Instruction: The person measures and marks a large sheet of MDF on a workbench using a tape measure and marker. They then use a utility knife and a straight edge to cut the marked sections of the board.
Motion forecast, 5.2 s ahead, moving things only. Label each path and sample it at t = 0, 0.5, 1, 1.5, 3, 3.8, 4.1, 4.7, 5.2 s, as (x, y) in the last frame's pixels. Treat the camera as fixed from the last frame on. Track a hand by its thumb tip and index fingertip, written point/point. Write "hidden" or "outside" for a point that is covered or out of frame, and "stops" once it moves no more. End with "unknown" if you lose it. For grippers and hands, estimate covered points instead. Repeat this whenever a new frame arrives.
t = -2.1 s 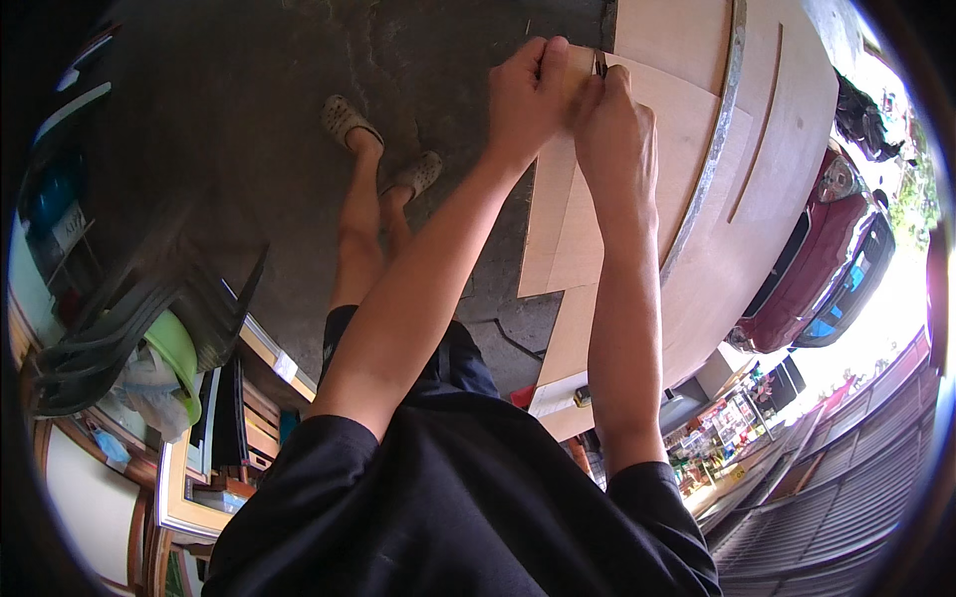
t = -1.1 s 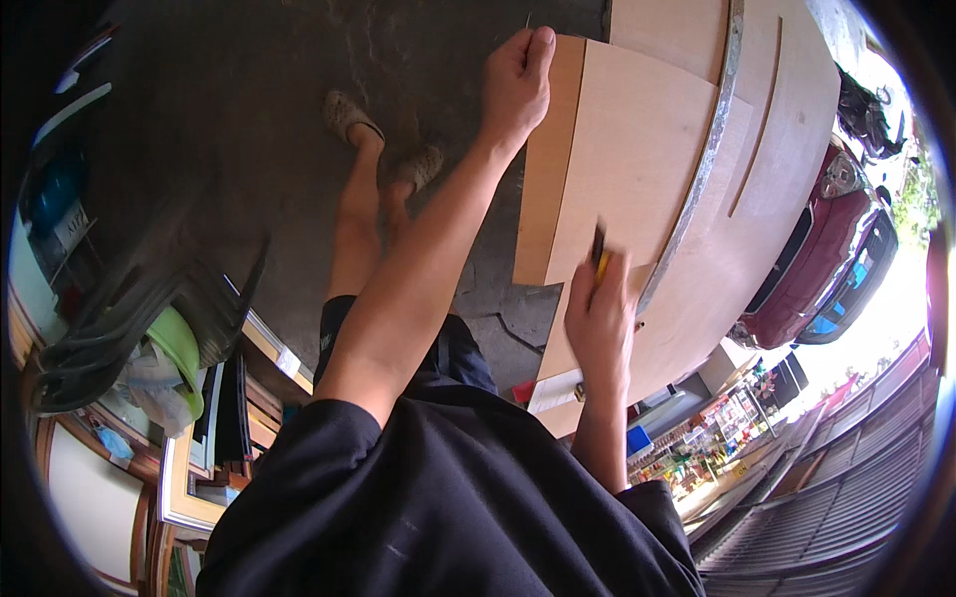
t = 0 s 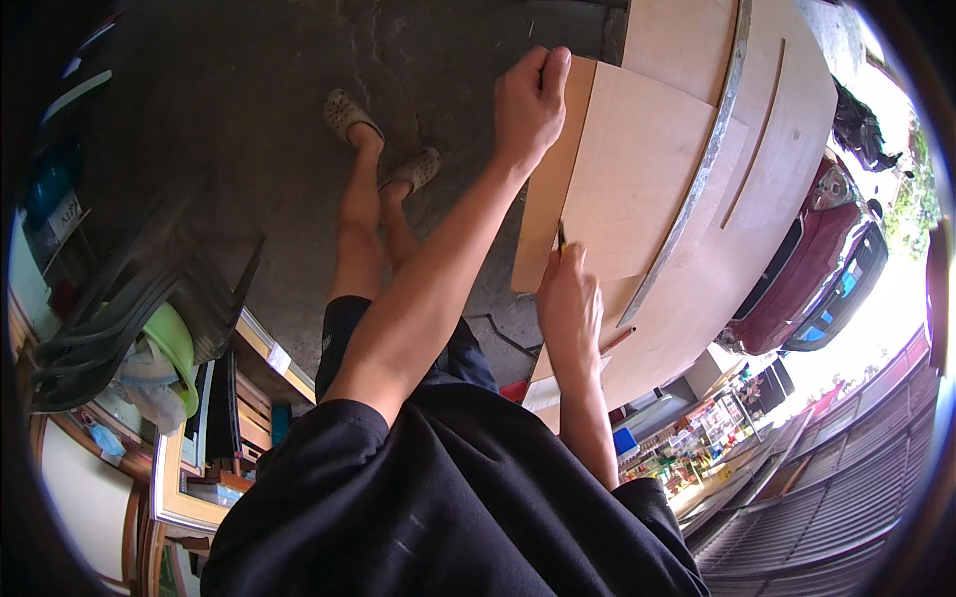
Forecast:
yellow utility knife: (563, 245) (573, 327) (607, 110) (605, 114) (547, 308) (616, 144) (600, 112) (552, 271) (524, 373)
narrow wood strip: (550, 179) (545, 176) (556, 183) (558, 185) (548, 185) (548, 179) (547, 180) (545, 180) (541, 202)
left hand: (564, 51)/(548, 85) (561, 52)/(546, 88) (561, 66)/(550, 92) (562, 69)/(551, 96) (557, 68)/(547, 102) (577, 77)/(563, 90) (566, 73)/(552, 95) (552, 69)/(549, 97) (552, 93)/(543, 122)
right hand: (554, 256)/(565, 262) (559, 342)/(573, 327) (593, 141)/(619, 117) (592, 147)/(626, 112) (538, 342)/(565, 304) (598, 182)/(639, 141) (585, 149)/(625, 105) (543, 309)/(573, 266) (526, 395)/(547, 361)

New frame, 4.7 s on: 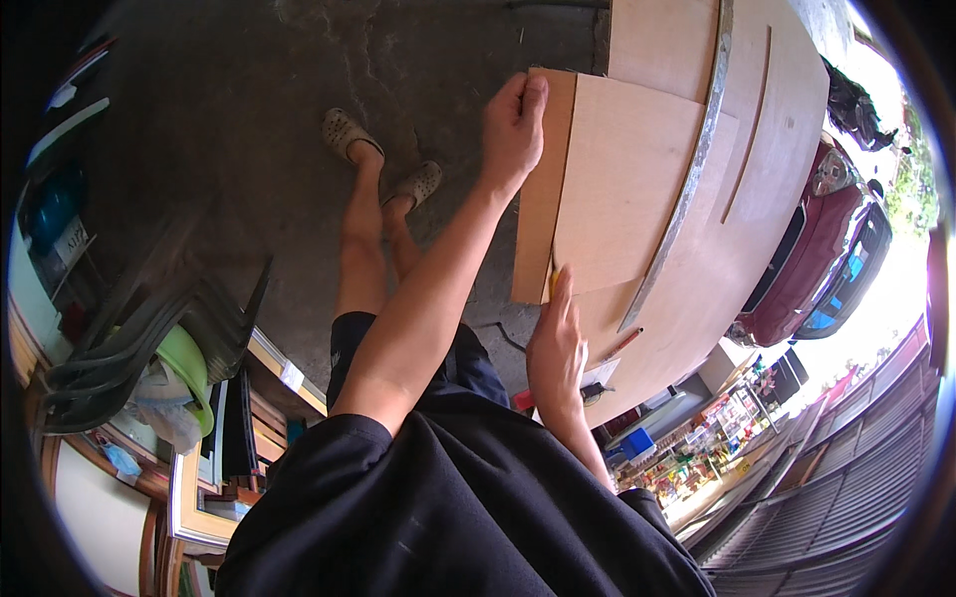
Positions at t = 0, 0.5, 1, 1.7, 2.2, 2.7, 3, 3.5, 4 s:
yellow utility knife: (554, 278) (533, 379) (632, 240) (663, 285) (630, 264) (560, 365) (554, 362) (613, 272) (628, 248)
small rectangular wood panel: (630, 188) (630, 188) (630, 188) (630, 188) (630, 188) (630, 188) (630, 188) (635, 191) (661, 212)
narrow wood strip: (542, 188) (540, 210) (526, 202) (216, 133) (309, 52) (617, 131) (649, 208) (649, 222) (660, 250)
long metal straight edge: (702, 152) (702, 152) (702, 152) (702, 152) (760, 143) (745, 227) (700, 316) (670, 329) (670, 329)
left hand: (542, 79)/(541, 107) (544, 103)/(536, 132) (554, 143)/(535, 155) (94, 195)/(120, 161) (109, 81)/(170, 68) (592, 86)/(573, 106) (632, 220)/(610, 224) (552, 82)/(539, 43) (581, 133)/(573, 123)
right hand: (547, 316)/(574, 271) (536, 400)/(555, 366) (620, 249)/(639, 232) (650, 281)/(659, 281) (617, 284)/(632, 279) (556, 359)/(560, 367) (551, 359)/(547, 367) (611, 280)/(609, 286) (622, 243)/(614, 258)

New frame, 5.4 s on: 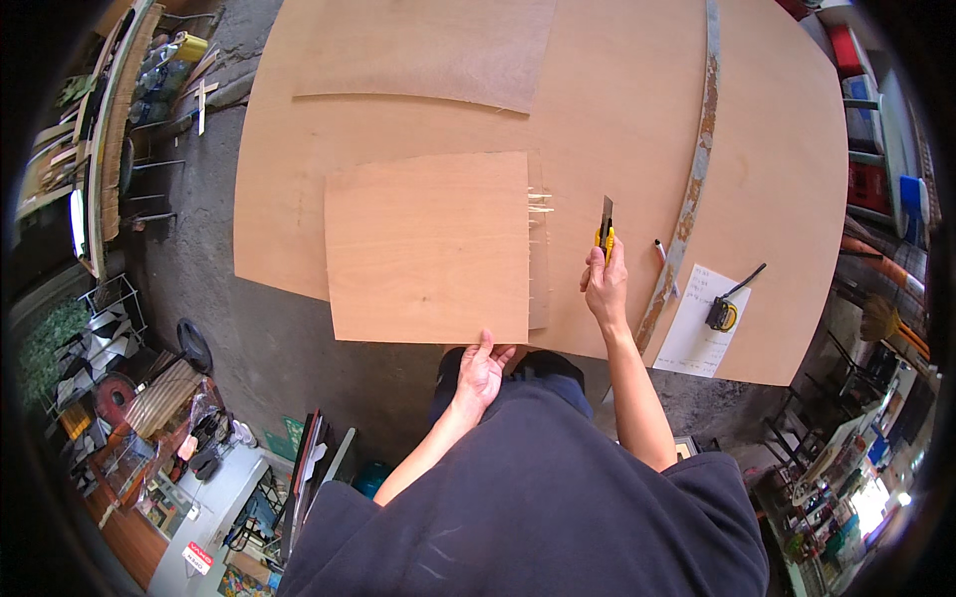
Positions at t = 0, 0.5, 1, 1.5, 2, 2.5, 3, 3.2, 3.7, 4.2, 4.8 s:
yellow utility knife: (605, 236) (561, 212) (540, 207) (544, 237) (559, 231) (545, 212) (563, 275) (589, 274) (595, 281) (552, 210) (549, 211)
small rectangular wood panel: (427, 248) (437, 251) (435, 249) (435, 249) (435, 249) (435, 249) (435, 249) (435, 249) (423, 245) (390, 212) (407, 221)
left hand: (484, 332)/(495, 330) (527, 318)/(519, 318) (525, 251)/(523, 212) (521, 244)/(522, 210) (521, 243)/(522, 210) unknown
right hand: (595, 248)/(599, 235) (558, 223)/(567, 196) (539, 220)/(545, 191) (540, 248)/(546, 217) (552, 238)/(562, 207) (540, 221)/(546, 192) (557, 283)/(567, 253) (570, 275)/(580, 268) (580, 279)/(586, 277) (530, 231)/(563, 206) (540, 213)/(568, 187)

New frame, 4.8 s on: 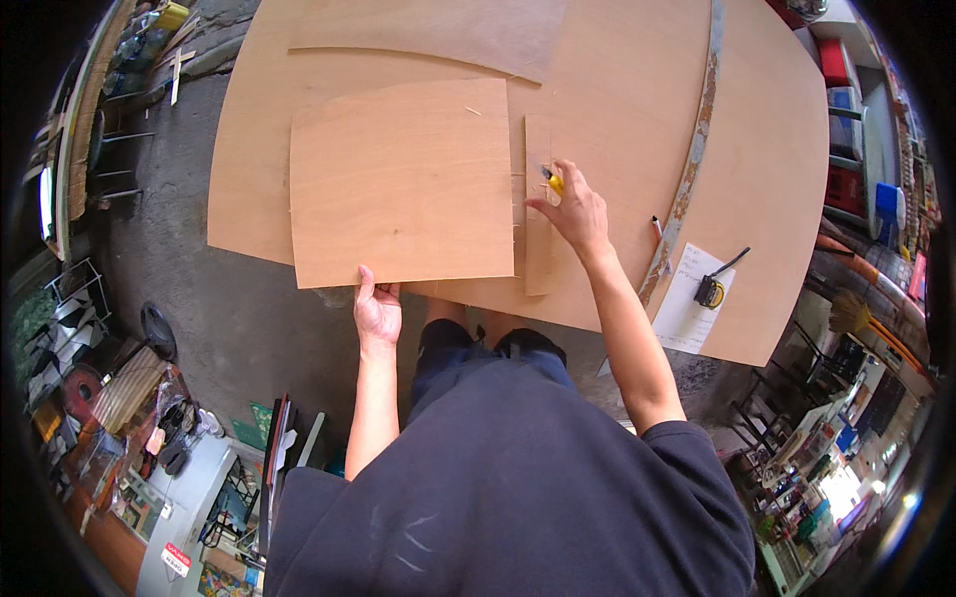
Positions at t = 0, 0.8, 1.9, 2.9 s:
yellow utility knife: (554, 182) (596, 157) (561, 152) (555, 227)
small rectangular wood panel: (403, 184) (408, 176) (442, 181) (442, 181)
left hand: (359, 266)/(368, 255) (364, 258)/(371, 246) (490, 260)/(474, 239) unknown
right hand: (545, 183)/(574, 160) (567, 162)/(596, 154) (557, 165)/(567, 146) (550, 234)/(559, 206)

